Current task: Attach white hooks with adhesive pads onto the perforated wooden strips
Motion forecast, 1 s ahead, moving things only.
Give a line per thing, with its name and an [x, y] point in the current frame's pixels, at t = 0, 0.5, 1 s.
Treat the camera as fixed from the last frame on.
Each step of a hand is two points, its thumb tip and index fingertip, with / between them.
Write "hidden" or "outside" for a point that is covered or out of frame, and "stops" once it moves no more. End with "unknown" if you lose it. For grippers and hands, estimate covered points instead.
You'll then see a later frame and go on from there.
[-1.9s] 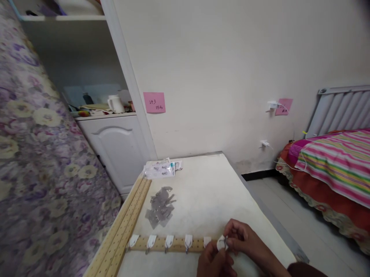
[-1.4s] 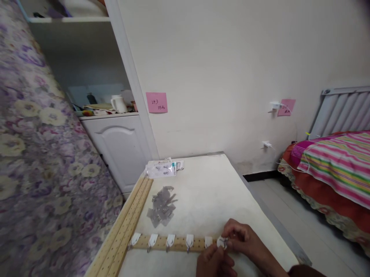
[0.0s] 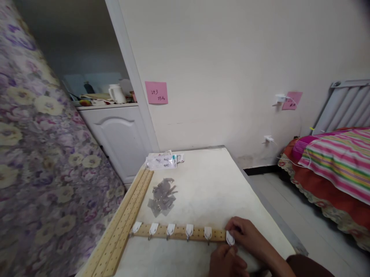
right hand: [234, 233]/[228, 233] [231, 230]/[226, 231] [233, 224]/[227, 226]

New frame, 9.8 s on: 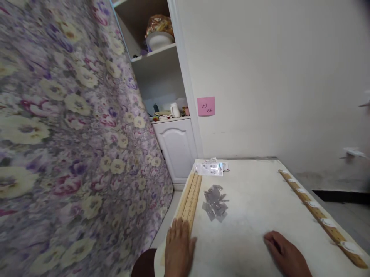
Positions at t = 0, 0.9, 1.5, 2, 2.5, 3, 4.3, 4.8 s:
perforated wooden strip: [193, 204] [193, 204] [193, 210] [193, 212] [195, 212] [211, 213] [258, 246] [254, 246]
left hand: [191, 238]/[188, 224] [177, 263]/[183, 258] [188, 258]/[189, 259] [190, 253]/[193, 246] [193, 230]/[193, 215] [200, 243]/[202, 225] [208, 238]/[213, 228] [203, 237]/[206, 226]
right hand: [266, 240]/[267, 245] [268, 244]/[268, 244] [268, 244]/[268, 244] [268, 243]/[268, 244] [268, 242]/[267, 244] [272, 241]/[268, 235] [274, 256]/[269, 244] [274, 258]/[270, 243]

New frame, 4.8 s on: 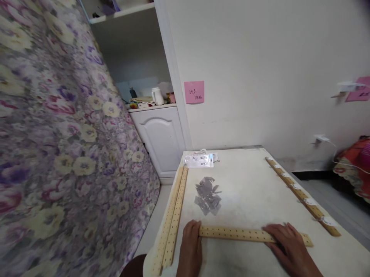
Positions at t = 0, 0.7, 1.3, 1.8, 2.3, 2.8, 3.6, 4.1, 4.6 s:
clear adhesive pad hook: hidden hidden [213, 207] [205, 209] [200, 222] [195, 236] [197, 240] [194, 234] [193, 233]
left hand: [198, 236]/[200, 224] [194, 234]/[199, 222] [189, 238]/[192, 220] [189, 238]/[192, 221] [187, 234]/[190, 226] [190, 237]/[192, 249] [193, 246]/[196, 257] [189, 238]/[192, 246] [189, 239]/[192, 244]
right hand: [268, 243]/[263, 230] [266, 239]/[261, 226] [218, 211]/[216, 213] [207, 211]/[207, 211] [209, 223]/[208, 226] [207, 235]/[203, 236] [204, 236]/[200, 231] [201, 224]/[197, 221] [201, 225]/[196, 222]

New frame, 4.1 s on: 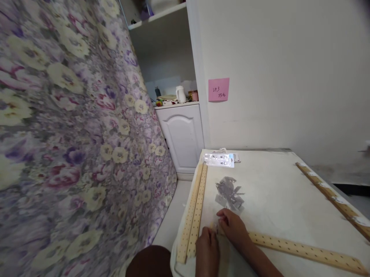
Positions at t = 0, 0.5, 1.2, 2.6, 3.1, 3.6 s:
right hand: [224, 220]/[218, 217] [223, 220]/[218, 217] [221, 224]/[218, 217] [229, 221]/[224, 219] [221, 226]/[216, 225] [220, 222]/[219, 226]

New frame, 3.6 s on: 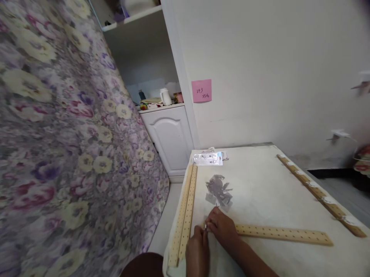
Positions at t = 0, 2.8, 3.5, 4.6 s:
clear adhesive pad hook: hidden [242, 200] [244, 207] [219, 223]
right hand: [210, 222]/[209, 226] [250, 200]/[250, 202] [251, 202]/[251, 201] [223, 218]/[218, 216]

